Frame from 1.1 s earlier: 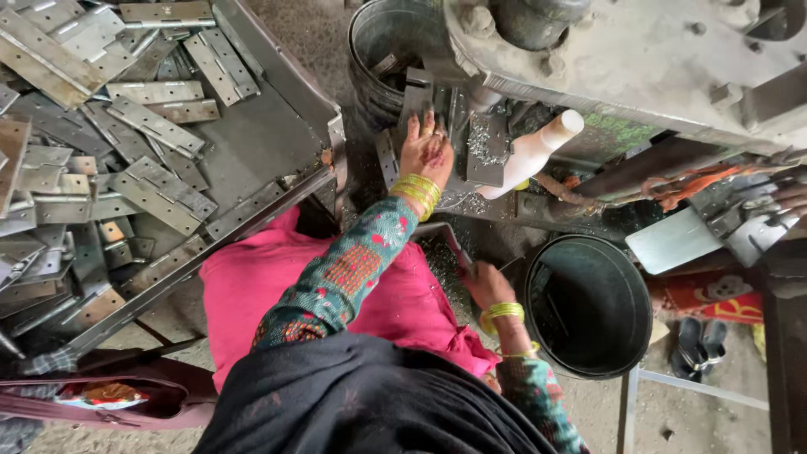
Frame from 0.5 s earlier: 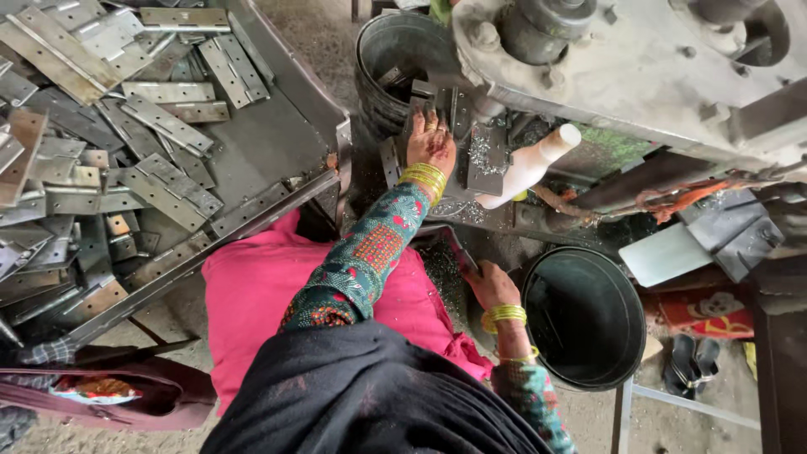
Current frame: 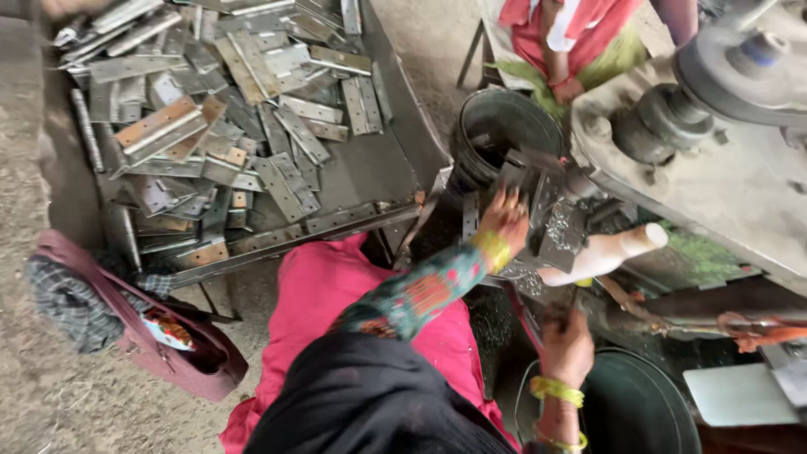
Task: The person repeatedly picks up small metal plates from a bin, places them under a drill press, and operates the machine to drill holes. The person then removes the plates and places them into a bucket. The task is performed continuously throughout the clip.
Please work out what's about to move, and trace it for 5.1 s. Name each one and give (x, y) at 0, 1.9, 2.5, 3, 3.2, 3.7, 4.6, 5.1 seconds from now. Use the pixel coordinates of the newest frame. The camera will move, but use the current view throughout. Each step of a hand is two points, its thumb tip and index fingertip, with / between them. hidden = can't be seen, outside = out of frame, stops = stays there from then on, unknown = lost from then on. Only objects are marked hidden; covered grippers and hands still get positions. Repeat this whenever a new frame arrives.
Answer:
drill press lever handle: (525, 315) (541, 313) (509, 319) (507, 320) (519, 309) (516, 323) (522, 324) (525, 322)
steel hinge plate: (530, 189) (532, 215) (529, 204) (532, 208) (534, 200) (523, 206) (538, 208) (534, 210)
left hand: (517, 230)/(522, 213) (524, 247)/(520, 232) (522, 240)/(522, 222) (517, 239)/(519, 228) (524, 234)/(520, 218) (515, 220)/(516, 209) (521, 249)/(525, 229) (523, 242)/(527, 222)
right hand: (545, 318)/(558, 313) (558, 304)/(565, 303) (504, 337)/(514, 344) (506, 333)/(511, 343) (520, 329)/(529, 338) (511, 337)/(519, 347) (526, 340)/(536, 344) (524, 337)/(544, 329)

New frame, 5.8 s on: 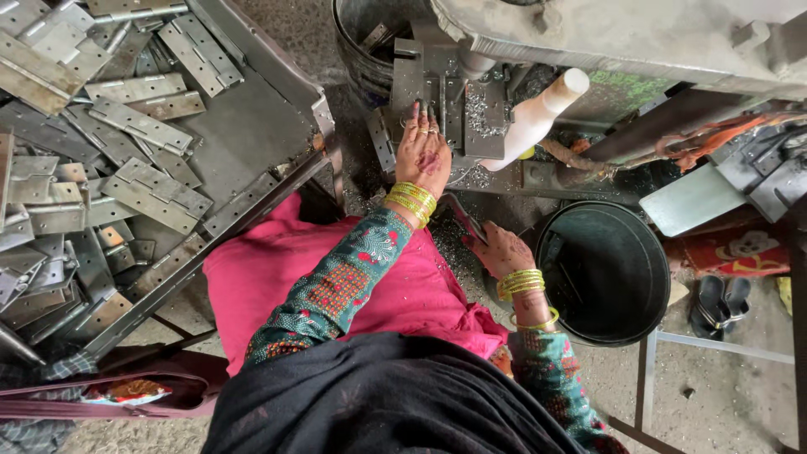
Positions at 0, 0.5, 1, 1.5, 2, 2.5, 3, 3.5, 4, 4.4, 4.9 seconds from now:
drill press lever handle: (467, 222) (464, 222) (464, 221) (470, 233) (465, 207) (462, 206) (468, 203) (473, 201) (462, 216) (462, 223) (465, 226)
steel hinge plate: (441, 101) (440, 88) (436, 70) hidden hidden hidden hidden hidden hidden hidden hidden
steel hinge plate: (241, 204) (241, 204) (241, 204) (241, 204) (256, 148) (247, 149) (258, 140) (431, 115) (433, 109) (434, 101) (440, 97)
left hand: (434, 139)/(430, 112) (442, 124)/(437, 107) (438, 99)/(432, 73) (341, 160)/(340, 133) (255, 146)/(252, 146) (251, 158)/(246, 152) (254, 150)/(249, 135) (428, 137)/(429, 102) (437, 149)/(437, 125) (435, 154)/(437, 127) (437, 135)/(428, 124)
right hand: (468, 242)/(487, 241) (471, 240)/(483, 247) (468, 244)/(482, 247) (487, 234)/(495, 230) (483, 185)/(500, 183) (479, 185)/(496, 181) (486, 191)/(497, 185) (492, 190)/(505, 182) (476, 227)/(489, 217) (466, 238)/(481, 237) (466, 247)/(477, 245)

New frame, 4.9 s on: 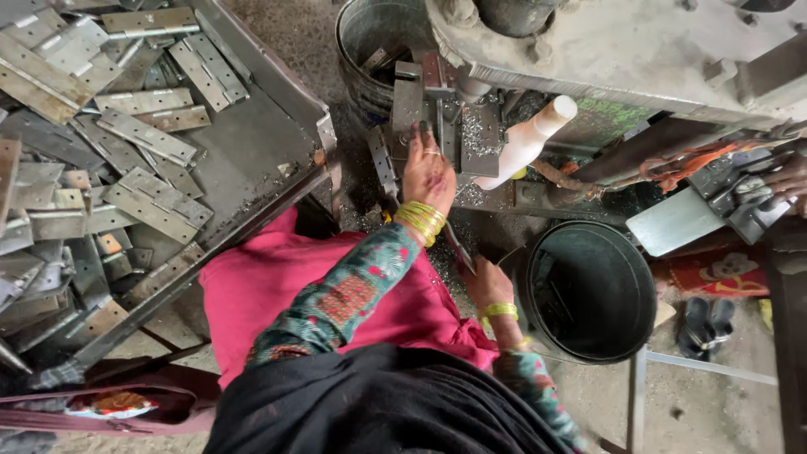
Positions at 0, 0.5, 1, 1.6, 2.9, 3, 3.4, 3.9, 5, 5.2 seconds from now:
drill press lever handle: (459, 250) (454, 251) (453, 247) (450, 243) (465, 229) (463, 233) (461, 239) (462, 234) (458, 250) (460, 245)
steel hinge plate: (438, 126) (439, 126) (439, 107) (432, 95) (443, 150) (436, 158) (442, 132) (440, 123) (436, 89) (425, 87)
left hand: (434, 161)/(425, 151) (434, 163)/(430, 151) (431, 149)/(430, 131) (431, 125)/(424, 113) (426, 169)/(428, 149) (432, 181)/(426, 158) (442, 150)/(435, 128) (437, 160)/(432, 138) (427, 119)/(422, 87) (435, 126)/(428, 102)
right hand: (460, 270)/(470, 269) (453, 268)/(464, 274) (456, 268)/(465, 272) (456, 261)/(470, 260) (471, 232)/(485, 220) (470, 232)/(484, 217) (470, 251)/(483, 253) (470, 255)/(482, 260) (463, 269)/(474, 269) (459, 273)/(472, 275)

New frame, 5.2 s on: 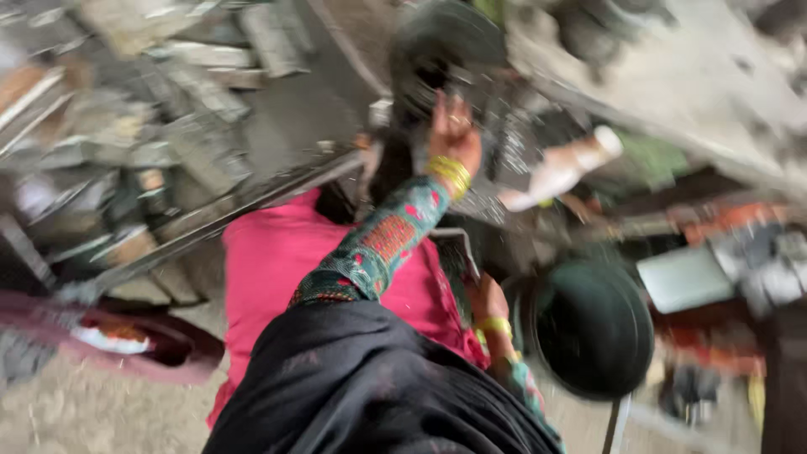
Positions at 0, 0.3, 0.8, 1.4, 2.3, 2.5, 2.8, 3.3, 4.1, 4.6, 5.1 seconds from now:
drill press lever handle: (469, 256) (469, 260) (469, 242) (471, 244) (476, 237) (481, 231) (485, 236) (481, 250) (461, 267) (459, 266) (460, 256)
steel hinge plate: (204, 91) (204, 91) (196, 91) (234, 145) (368, 183) (452, 167) (473, 148) (472, 146) (467, 142) (471, 124) (469, 103)
left hand: (467, 136)/(463, 113) (335, 184)/(332, 166) (225, 102)/(217, 90) (259, 163)/(251, 150) (354, 185)/(368, 168) (430, 193)/(443, 176) (460, 212)/(471, 193) (460, 190)/(458, 178) (459, 169)/(456, 157) (463, 158)/(461, 146) (459, 136)/(455, 126)
right hand: (464, 282)/(476, 287) (480, 270)/(495, 267) (501, 240)/(511, 238) (500, 243)/(509, 242) (500, 236)/(508, 240) (498, 238)/(507, 238) (499, 244)/(510, 240) (485, 271)/(502, 274) (460, 282)/(468, 292) (453, 288)/(464, 295) (455, 282)/(467, 286)

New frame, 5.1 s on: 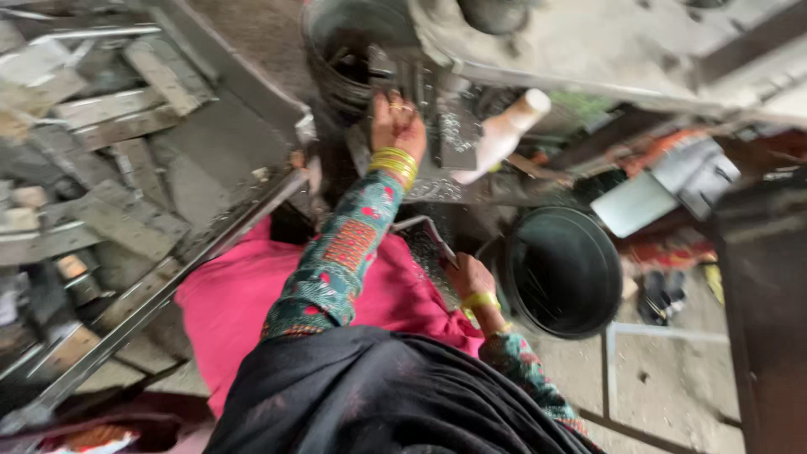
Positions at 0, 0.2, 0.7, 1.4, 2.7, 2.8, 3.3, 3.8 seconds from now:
drill press lever handle: (440, 243) (440, 244) (446, 238) (460, 241) (450, 237) (449, 234) (443, 250) (443, 254)
steel hinge plate: (414, 91) (407, 98) (406, 99) (417, 122) (413, 140) (415, 130) (418, 135) (419, 137)
left hand: (412, 126)/(405, 116) (409, 125)/(401, 115) (405, 141)/(403, 116) (427, 167)/(424, 158) (413, 170)/(405, 149) (413, 170)/(405, 149) (416, 175)/(410, 157) (416, 181)/(413, 163)
right hand: (441, 270)/(454, 271) (443, 262)/(456, 266) (451, 248)/(469, 233) (463, 232)/(471, 223) (462, 227)/(473, 222) (462, 230)/(473, 224) (448, 259)/(462, 260) (449, 261)/(456, 268)

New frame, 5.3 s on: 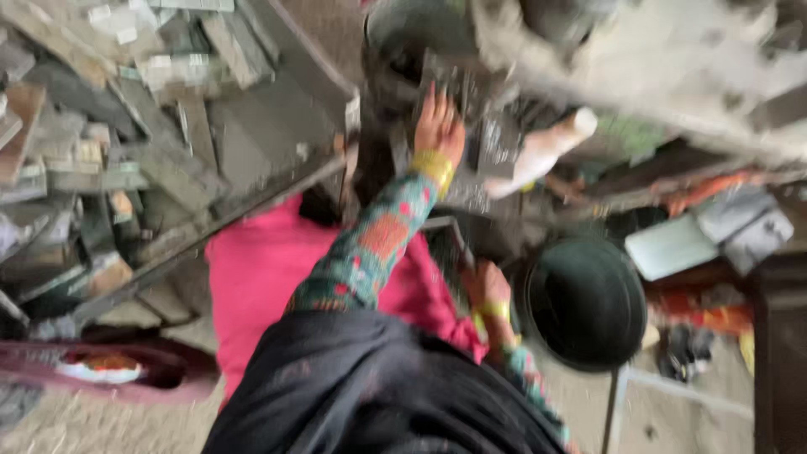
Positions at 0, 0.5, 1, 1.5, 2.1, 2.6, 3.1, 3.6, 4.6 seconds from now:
drill press lever handle: (462, 245) (451, 248) (444, 261) (439, 267) stops
steel hinge plate: (456, 96) (447, 96) (441, 103) hidden hidden hidden hidden hidden hidden
steel hinge plate: (177, 174) (177, 174) (177, 174) (177, 174) (224, 163) (254, 157) stops
steel hinge plate: (198, 129) (198, 129) (198, 129) (198, 129) (156, 155) (185, 154) (182, 149) (203, 161) (432, 227)
left hand: (446, 120)/(441, 101) (449, 131)/(441, 120) (439, 133)/(437, 114) (233, 176)/(241, 176) (218, 164)/(215, 153) (224, 177)/(222, 163) (210, 169)/(203, 153) (209, 175)/(194, 163) (400, 220)/(405, 209)
right hand: (455, 269)/(468, 277) (451, 273)/(467, 278) (446, 281)/(458, 286) (509, 248)/(507, 250) (490, 230)/(493, 231) (485, 223)/(491, 227) (482, 231)/(489, 233) (479, 231)/(486, 233) (453, 261)/(462, 222)

